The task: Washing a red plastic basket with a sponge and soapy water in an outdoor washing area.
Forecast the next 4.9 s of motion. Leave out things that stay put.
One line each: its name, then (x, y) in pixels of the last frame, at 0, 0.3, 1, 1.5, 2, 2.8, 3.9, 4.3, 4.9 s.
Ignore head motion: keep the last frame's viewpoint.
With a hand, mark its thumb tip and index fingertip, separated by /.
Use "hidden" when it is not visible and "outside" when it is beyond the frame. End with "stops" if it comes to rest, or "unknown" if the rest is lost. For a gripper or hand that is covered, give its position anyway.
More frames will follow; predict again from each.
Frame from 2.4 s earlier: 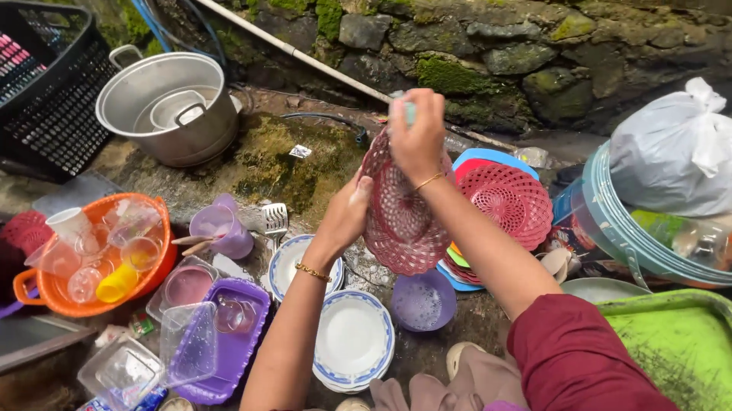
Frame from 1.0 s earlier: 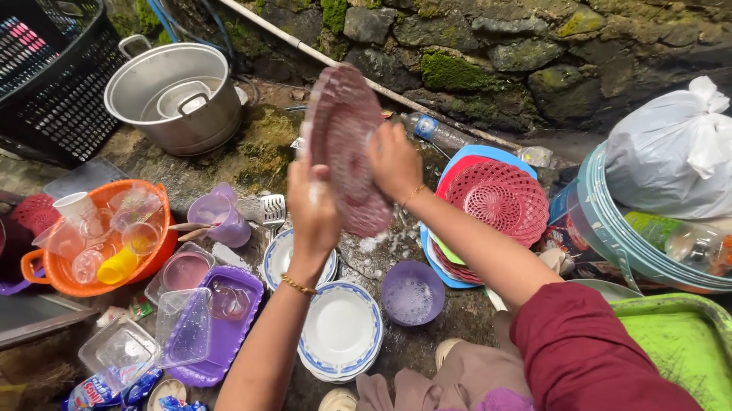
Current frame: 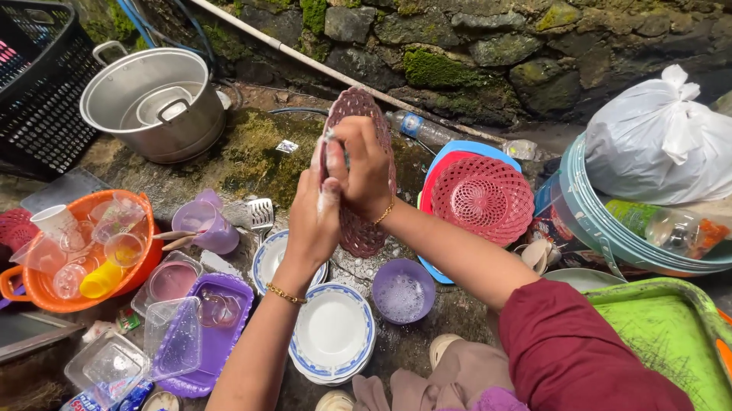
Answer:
red perforated plastic basket: (359, 171) (367, 182) (255, 103) (353, 150) (368, 172) (354, 176) (381, 189) (365, 202) (354, 229)
soapy light green sponge: (329, 142) (382, 125) (357, 138) (337, 149) (396, 112) (338, 162) (354, 151) (334, 192) (307, 225)
left hand: (329, 176)/(318, 142) (337, 186)/(333, 146) (211, 154)/(199, 133) (325, 169)/(309, 132) (364, 183)/(360, 158) (331, 158)/(326, 129) (345, 162)/(345, 142) (325, 182)/(326, 170) (296, 226)/(299, 219)
right hand: (332, 145)/(331, 141) (375, 110)/(377, 107) (306, 233)/(312, 227) (336, 150)/(331, 142) (390, 109)/(394, 107) (341, 160)/(334, 153) (358, 143)/(352, 140) (333, 193)/(327, 183) (307, 233)/(307, 222)

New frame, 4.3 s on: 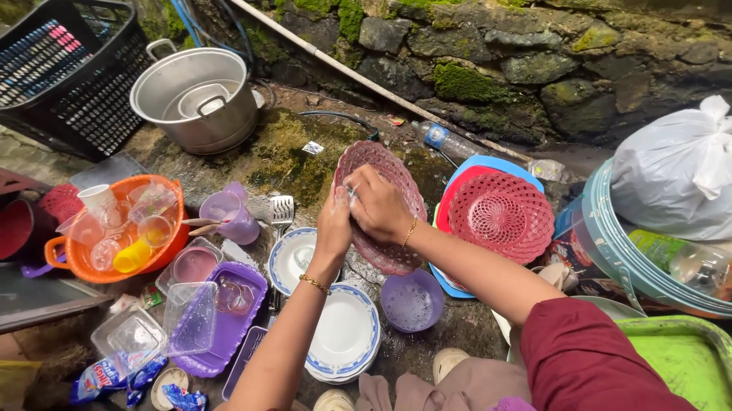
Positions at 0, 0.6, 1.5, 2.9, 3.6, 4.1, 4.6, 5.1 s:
red perforated plastic basket: (380, 208) (368, 233) (398, 230) (342, 180) (375, 190) (389, 199) (352, 193) (379, 199)
soapy light green sponge: (351, 195) (322, 225) (389, 156) (358, 199) (360, 169) (357, 175) (352, 188) (399, 146)
left hand: (342, 185)/(345, 174) (312, 225)/(316, 219) (353, 210)/(362, 201) (302, 186)/(305, 171) (334, 190)/(331, 167) (348, 193)/(344, 172) (314, 193)/(313, 167) (343, 203)/(342, 169)
right hand: (350, 197)/(345, 186) (322, 233)/(322, 222) (383, 160)/(390, 153) (355, 209)/(356, 195) (358, 169)/(360, 159) (352, 173)/(354, 164) (350, 192)/(355, 185) (396, 149)/(402, 142)

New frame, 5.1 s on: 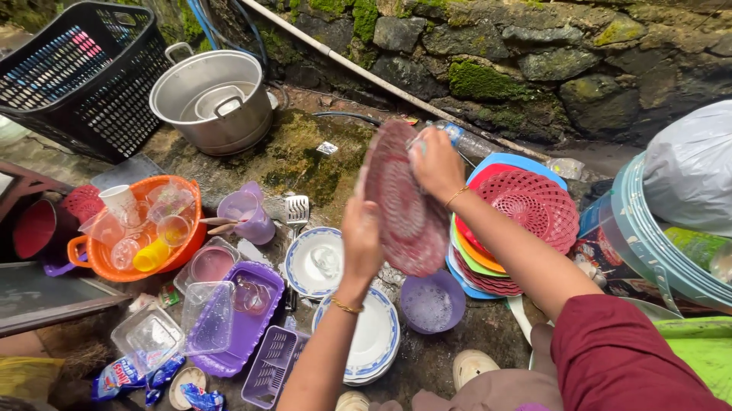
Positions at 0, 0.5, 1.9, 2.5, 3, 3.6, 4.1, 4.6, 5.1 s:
red perforated plastic basket: (403, 196) (348, 173) (429, 93) (382, 165) (306, 157) (308, 164) (320, 165) (336, 178) (317, 175)
soapy light green sponge: (417, 145) (378, 187) (416, 129) (384, 120) (307, 180) (305, 177) (303, 190) (319, 180) (340, 180)
left hand: (368, 200)/(364, 166) (292, 188)/(296, 158) (354, 85)/(371, 67) (337, 139)/(353, 125) (263, 154)/(263, 135) (270, 166)/(270, 146) (285, 172)/(276, 165) (290, 173)/(288, 161) (278, 171)/(278, 157)
right hand: (415, 148)/(420, 141) (380, 191)/(383, 180) (417, 132)/(427, 119) (377, 117)/(383, 109) (303, 183)/(303, 172) (299, 182)/(300, 170) (300, 195)/(298, 182) (312, 183)/(311, 173) (330, 181)/(332, 173)

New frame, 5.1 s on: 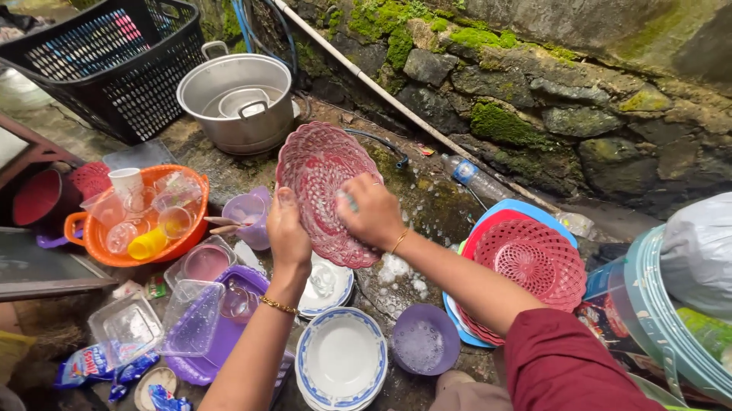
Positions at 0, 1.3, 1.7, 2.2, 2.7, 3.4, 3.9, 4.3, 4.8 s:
red perforated plastic basket: (328, 194) (342, 182) (344, 197) (327, 192) (339, 174) (374, 227) (304, 164) (362, 188) (350, 183)
soapy light green sponge: (349, 201) (312, 228) (378, 156) (324, 222) (404, 165) (358, 171) (343, 212) (403, 137) (375, 152)
left hand: (290, 185)/(291, 169) (285, 186)/(295, 176) (298, 179)/(317, 161) (282, 186)/(301, 186) (286, 184)/(299, 195) (357, 191)/(357, 186) (262, 179)/(265, 176) (332, 184)/(333, 172) (333, 186)/(337, 180)
right hand: (339, 201)/(341, 192) (302, 233)/(302, 221) (375, 155)/(382, 146) (307, 232)/(315, 220) (370, 179)/(361, 138) (350, 158)/(361, 159) (328, 207)/(337, 204) (400, 120)/(404, 124) (370, 144)/(376, 145)

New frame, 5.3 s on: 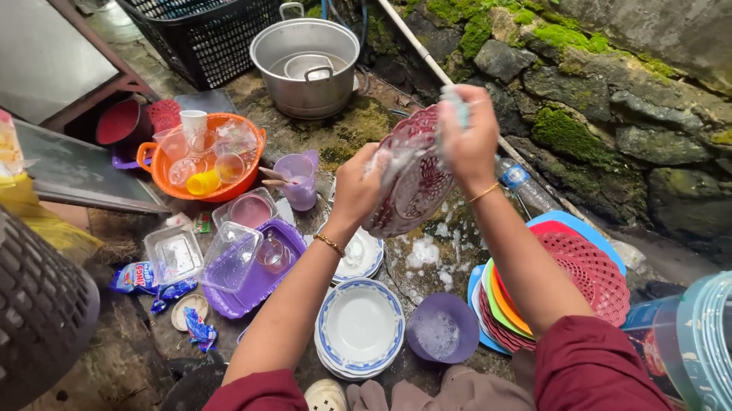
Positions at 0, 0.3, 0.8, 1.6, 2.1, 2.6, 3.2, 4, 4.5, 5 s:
red perforated plastic basket: (412, 174) (417, 148) (418, 157) (444, 199) (446, 216) (444, 210) (441, 206) (424, 201) (440, 221) (434, 231)
soapy light green sponge: (455, 108) (457, 117) (500, 143) (415, 148) (447, 135) (408, 172) (421, 163) (433, 160) (449, 150) (421, 172)
left hand: (389, 155)/(394, 149) (397, 175)/(401, 172) (376, 159)/(324, 138) (398, 205)/(406, 195) (410, 221)/(416, 196) (398, 222)/(410, 205) (400, 217)/(407, 202) (394, 215)/(405, 191) (403, 230)/(420, 207) (392, 235)/(406, 212)
right hand: (436, 102)/(442, 91) (438, 102)/(451, 105) (478, 142)/(477, 105) (407, 144)/(421, 138) (448, 137)/(459, 131) (401, 168)/(414, 155) (418, 158)/(427, 155) (430, 157)/(440, 151) (445, 148)/(458, 140) (415, 171)/(426, 164)

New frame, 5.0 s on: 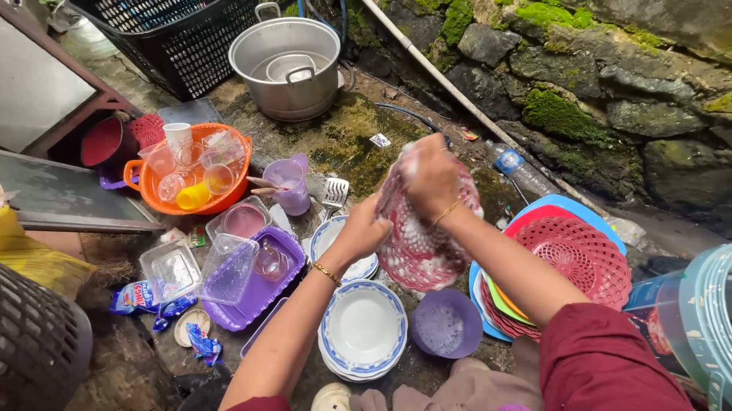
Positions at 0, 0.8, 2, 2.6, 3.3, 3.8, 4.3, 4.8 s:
red perforated plastic basket: (428, 219) (420, 189) (420, 192) (423, 195) (432, 204) stops
soapy light green sponge: (409, 161) (453, 139) (378, 183) (450, 152) (398, 152) (441, 153) (381, 187) (412, 149)
left hand: (386, 228)/(399, 203) (396, 216)/(399, 184) (391, 232)/(395, 216) (409, 235)/(410, 213) (399, 240)/(406, 225) (405, 248)/(404, 229) (390, 239)/(392, 222) (398, 236)/(400, 224)
right hand: (404, 160)/(414, 152) (459, 122)/(466, 126) (371, 181)/(377, 176) (445, 135)/(453, 135) (400, 150)/(406, 147) (440, 131)/(447, 135) (380, 181)/(385, 173) (411, 147)/(421, 137)

